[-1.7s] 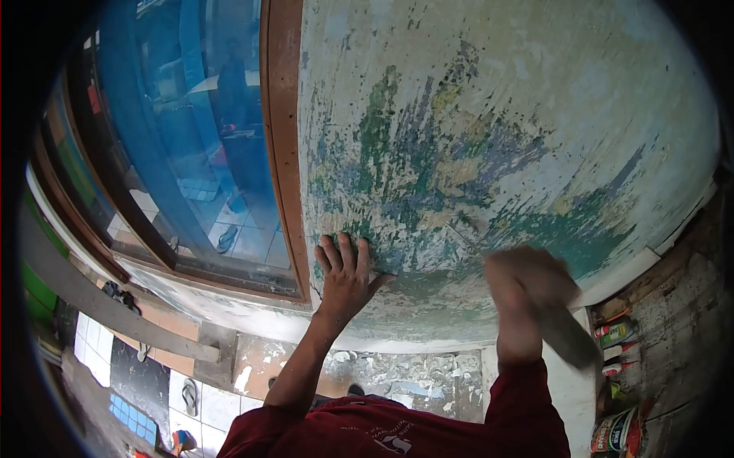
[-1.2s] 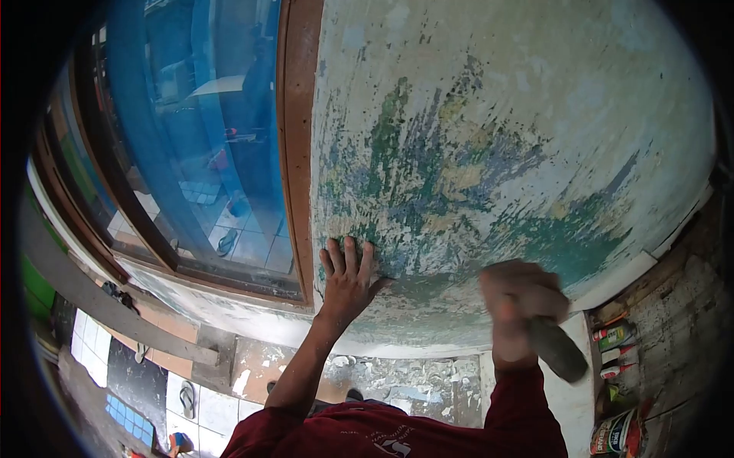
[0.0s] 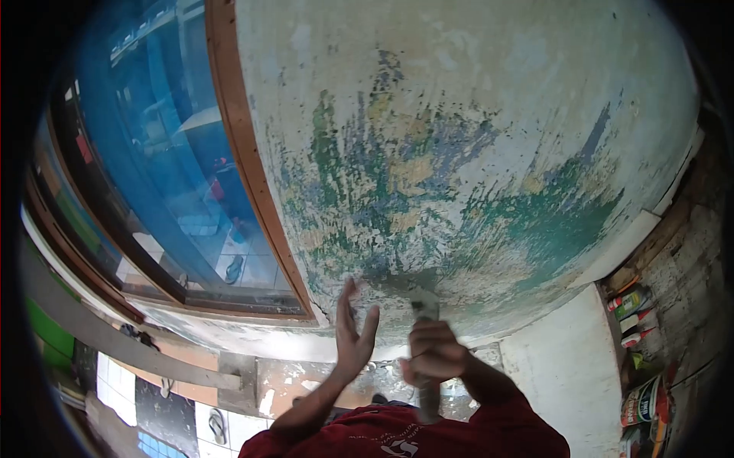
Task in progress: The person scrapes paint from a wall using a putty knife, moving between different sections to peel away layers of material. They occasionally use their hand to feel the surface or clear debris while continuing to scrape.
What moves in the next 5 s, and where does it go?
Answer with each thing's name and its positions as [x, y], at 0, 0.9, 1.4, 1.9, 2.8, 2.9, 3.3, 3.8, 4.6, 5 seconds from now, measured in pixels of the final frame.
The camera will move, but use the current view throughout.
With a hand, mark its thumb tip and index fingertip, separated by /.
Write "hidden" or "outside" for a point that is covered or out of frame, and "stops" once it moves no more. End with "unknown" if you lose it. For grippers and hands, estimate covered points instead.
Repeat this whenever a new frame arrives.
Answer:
paint-crusted putty knife: [425, 321] [394, 243] [395, 238] [419, 284] [446, 263] [444, 275] [453, 292] [441, 290] [433, 270] [434, 270]
left hand: [375, 305]/[361, 285] [397, 247]/[383, 248] [407, 240]/[389, 241] [415, 258]/[418, 254] [439, 234]/[463, 257] [439, 240]/[461, 262] [411, 251]/[442, 262] [412, 248]/[435, 249] stops
right hand: [398, 356]/[420, 360] [390, 377]/[391, 347] [399, 368]/[401, 339] [403, 346]/[400, 332] [437, 309]/[431, 314] [433, 313]/[429, 315] [439, 305]/[448, 299] stops

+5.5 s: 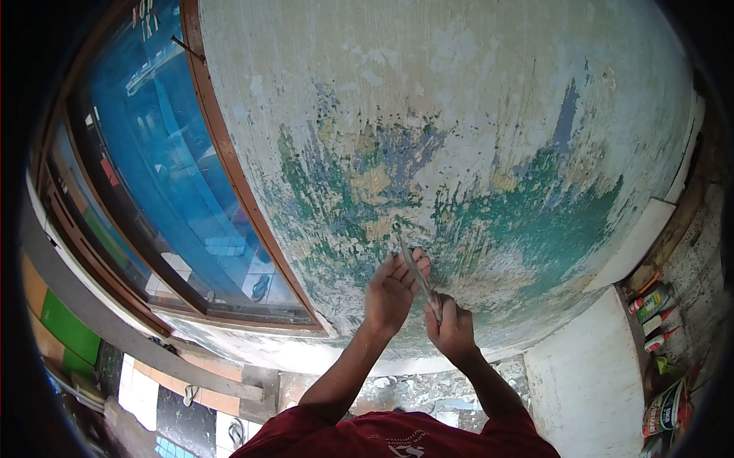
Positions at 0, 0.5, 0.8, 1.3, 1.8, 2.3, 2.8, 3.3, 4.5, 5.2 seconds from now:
paint-crusted putty knife: [423, 283] [421, 273] [421, 274] [429, 291] [419, 288] [418, 288] [429, 257] [426, 268] [417, 263] [422, 271]
left hand: [392, 258]/[411, 252] [390, 259]/[411, 252] [391, 258]/[411, 252] [390, 260]/[410, 252] [388, 258]/[409, 253] [392, 261]/[409, 253] [411, 248]/[443, 253] [415, 249]/[433, 268] [408, 252]/[427, 269] [413, 253]/[430, 279]
right hand: [426, 308]/[437, 304] [428, 303]/[437, 298] [427, 303]/[437, 300] [428, 306]/[439, 304] [427, 304]/[436, 301] [426, 304]/[435, 301] [441, 292]/[435, 292] [433, 296]/[420, 285] [423, 299]/[414, 288] [423, 301]/[415, 293]

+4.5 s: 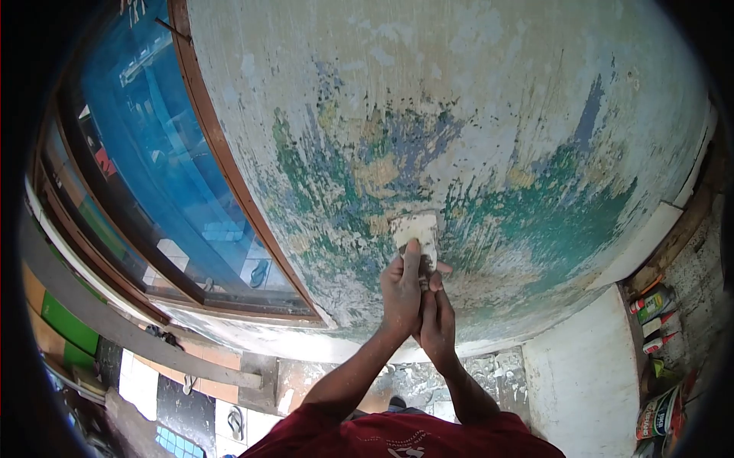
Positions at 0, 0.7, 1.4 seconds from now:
left hand: [415, 250]/[435, 268] [420, 251]/[437, 278] [420, 254]/[429, 285]

